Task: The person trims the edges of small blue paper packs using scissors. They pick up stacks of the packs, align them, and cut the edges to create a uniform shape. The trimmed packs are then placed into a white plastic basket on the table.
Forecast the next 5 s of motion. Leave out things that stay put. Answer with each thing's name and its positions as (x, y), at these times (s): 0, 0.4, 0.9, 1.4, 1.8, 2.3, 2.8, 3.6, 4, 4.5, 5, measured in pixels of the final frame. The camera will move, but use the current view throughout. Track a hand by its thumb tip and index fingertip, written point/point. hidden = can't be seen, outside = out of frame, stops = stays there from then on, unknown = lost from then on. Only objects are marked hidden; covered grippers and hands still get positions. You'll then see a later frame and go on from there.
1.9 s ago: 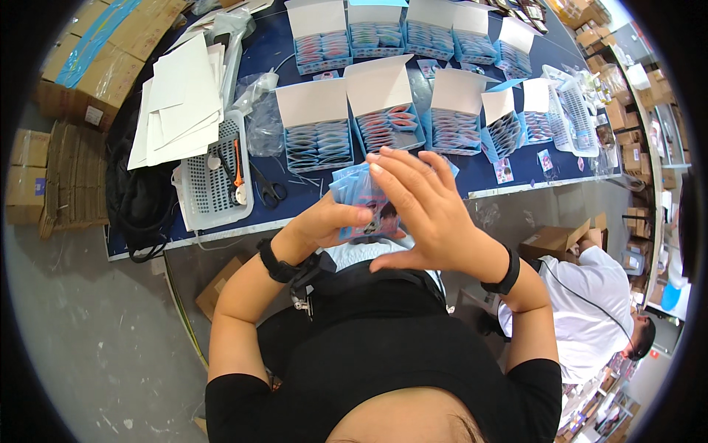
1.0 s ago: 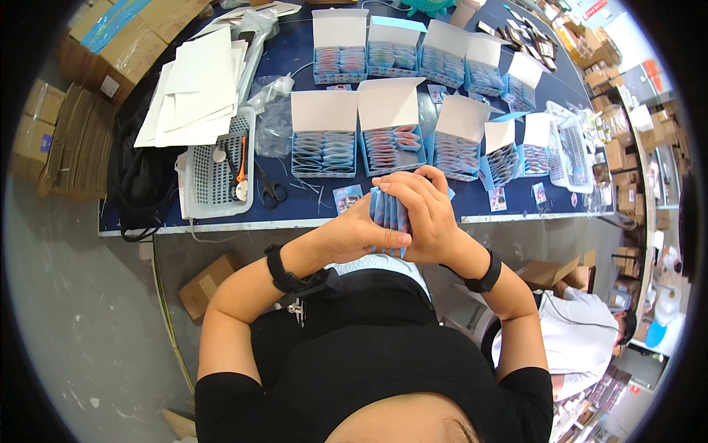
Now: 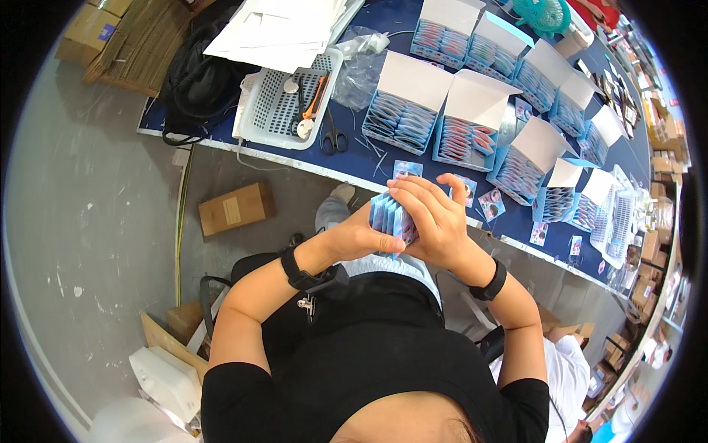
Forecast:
stack of blue paper packs: (393, 219) (270, 139) (205, 111) (238, 93) (336, 129) (378, 157) (415, 165) (439, 166) (434, 174) (430, 191) (435, 191)
black scissors: (333, 134) (333, 134) (346, 165) (357, 194) (366, 261) (390, 245) (422, 247) (436, 242) stops
left hand: (403, 245)/(418, 203) (261, 165)/(302, 119) (194, 137)/(236, 88) (225, 137)/(279, 72) (339, 172)/(360, 82) (384, 185)/(407, 106) (414, 184)/(450, 121) (430, 191)/(476, 130) (426, 189)/(472, 136) (421, 201)/(470, 157) (423, 201)/(473, 158)
right hand: (390, 233)/(394, 191) (359, 158)/(360, 143) (348, 153)/(350, 139) (373, 219)/(378, 197) (333, 270)/(384, 241) (343, 260)/(393, 255) (378, 262)/(423, 257) (392, 255)/(436, 250) (390, 254)/(426, 250) stops

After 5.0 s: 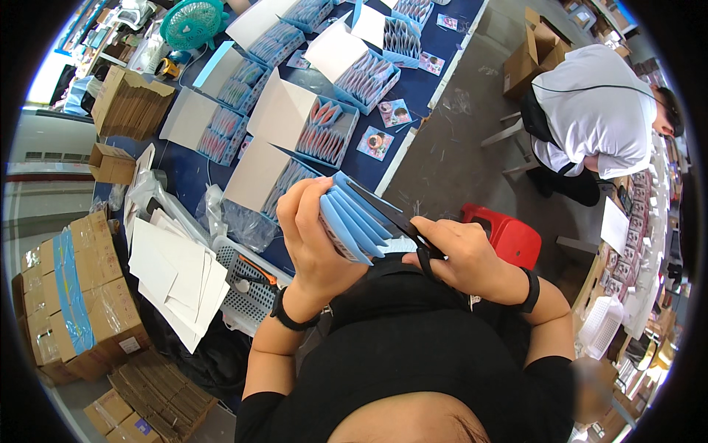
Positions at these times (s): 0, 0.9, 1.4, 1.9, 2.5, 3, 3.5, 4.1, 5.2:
stack of blue paper packs: (354, 217) (397, 225) (376, 207) (364, 200) (334, 180) (338, 175) (381, 194) (375, 193) (414, 211)
black scissors: (409, 229) (448, 229) (439, 258) (425, 245) (405, 227) (405, 222) (416, 184) (410, 171) (434, 164)
left hand: (366, 222)/(323, 178) (407, 233)/(386, 177) (400, 217)/(356, 164) (402, 212)/(340, 159) (368, 196)/(315, 145) (374, 191)/(318, 141) (397, 214)/(379, 160) (396, 211)/(376, 157) (414, 222)/(409, 174)
right hand: (408, 261)/(413, 224) (437, 261)/(449, 227) (436, 286)/(448, 249) (427, 278)/(437, 241) (415, 265)/(422, 227) (414, 263)/(421, 224) (421, 220)/(425, 186) (413, 208)/(417, 176) (422, 193)/(428, 164)

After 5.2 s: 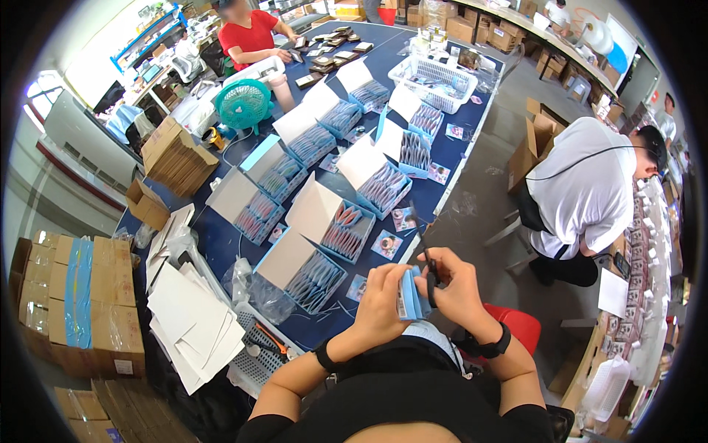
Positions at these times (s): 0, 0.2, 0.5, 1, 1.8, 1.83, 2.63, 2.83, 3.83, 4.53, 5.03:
stack of blue paper packs: (410, 295) (379, 270) (359, 272) (358, 276) (372, 284) (373, 284) (390, 299) (391, 293) (381, 277) (362, 269) (366, 267)
black scissors: (427, 259) (435, 281) (420, 308) (415, 305) (413, 306) (412, 304) (414, 301) (414, 304) (419, 305) (408, 308) (414, 306)
left hand: (411, 304)/(407, 267) (391, 282)/(357, 245) (380, 286)/(334, 248) (377, 289)/(334, 251) (384, 294)/(355, 257) (384, 293)/(356, 257) (393, 304)/(375, 268) (393, 298)/(376, 265) (385, 287)/(362, 252) (375, 274)/(338, 246) (377, 274)/(341, 244)
right hand: (418, 281)/(423, 259) (419, 312)/(432, 280) (419, 336)/(428, 303) (417, 332)/(426, 302) (415, 331)/(422, 304) (415, 331)/(422, 304) (412, 329)/(420, 299) (411, 327)/(418, 297) (415, 332)/(423, 306) (407, 332)/(412, 306) (413, 332)/(420, 308)

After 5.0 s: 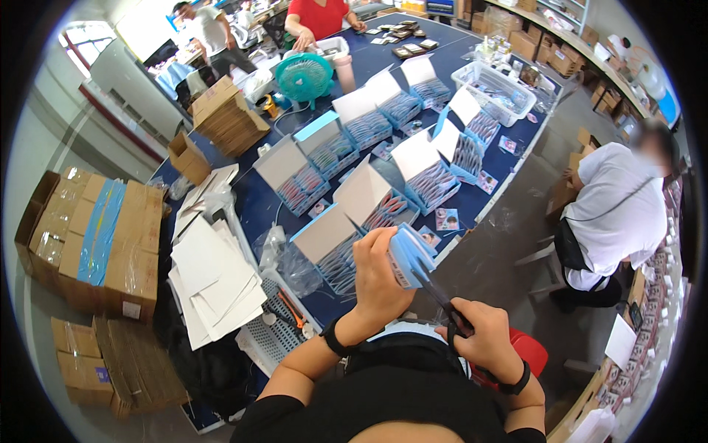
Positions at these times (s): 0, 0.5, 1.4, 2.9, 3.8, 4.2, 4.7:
stack of blue paper packs: (409, 256) (425, 272) (426, 331) (422, 393) (428, 428) (429, 418) (434, 414)
black scissors: (445, 305) (449, 324) (428, 386) (446, 403) (446, 430) (447, 423) (447, 420)
left hand: (417, 265)/(391, 228) (429, 283)/(416, 242) (432, 348)/(430, 309) (424, 390)/(412, 392) (429, 422)/(421, 429) (429, 414)/(423, 417) (433, 411)/(429, 411)
right hand: (438, 330)/(450, 307) (440, 348)/(455, 327) (416, 410)/(432, 402) (444, 413)/(449, 403) (443, 439)/(449, 429) (444, 430)/(449, 422) (445, 429)/(450, 419)

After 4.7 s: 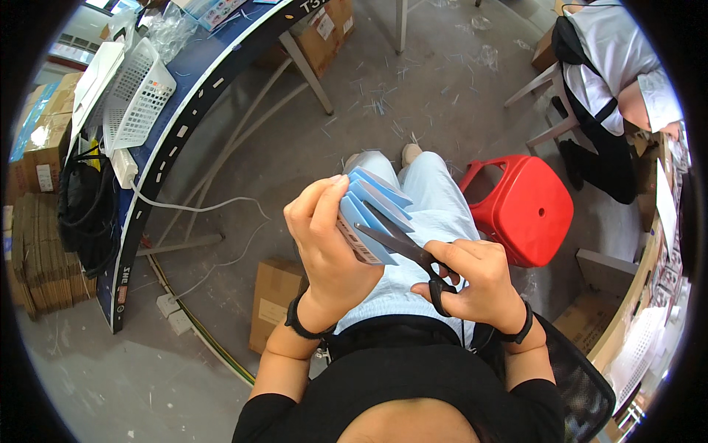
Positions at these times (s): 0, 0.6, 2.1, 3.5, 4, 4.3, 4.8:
left hand: (378, 221)/(341, 178) (373, 220)/(336, 179) (372, 222)/(329, 174) (369, 214)/(336, 171) (372, 220)/(343, 181) (375, 227)/(347, 185) (381, 225)/(350, 191)
right hand: (417, 288)/(427, 253) (412, 287)/(420, 251) (412, 282)/(420, 248) (408, 282)/(415, 248) (407, 281)/(414, 247) (401, 281)/(409, 245) (399, 280)/(407, 244)

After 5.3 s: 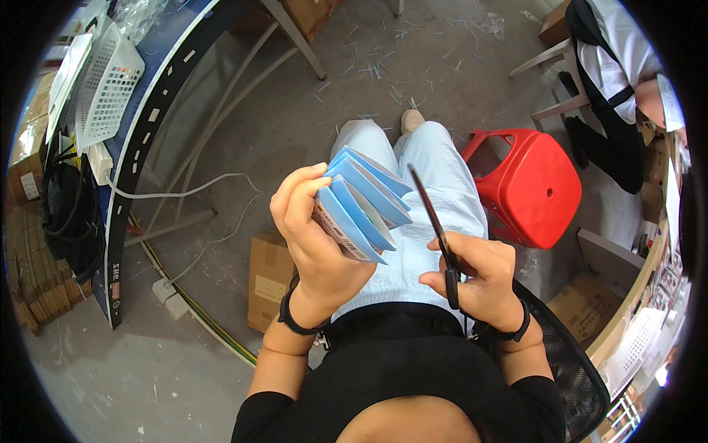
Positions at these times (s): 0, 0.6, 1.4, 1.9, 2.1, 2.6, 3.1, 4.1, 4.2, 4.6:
stack of blue paper packs: (360, 204) (350, 196) (349, 196) (349, 194) (348, 193) (348, 190) (344, 189) (361, 200) stops
black scissors: (442, 241) (414, 271) (413, 269) (413, 267) (413, 266) (412, 264) (422, 264) (415, 267) (414, 267) (414, 259)
left hand: (376, 215)/(326, 176) (365, 204)/(312, 173) (365, 202)/(310, 167) (366, 202)/(311, 165) (368, 201)/(310, 165) (366, 199)/(310, 161) (356, 197)/(303, 160) unknown
right hand: (417, 285)/(430, 245) (413, 300)/(423, 262) (411, 298)/(421, 259) (410, 297)/(422, 258) (408, 295)/(421, 257) (405, 292)/(418, 254) (415, 286)/(426, 253) (413, 294)/(425, 256) (411, 294)/(424, 256) (410, 289)/(418, 249)

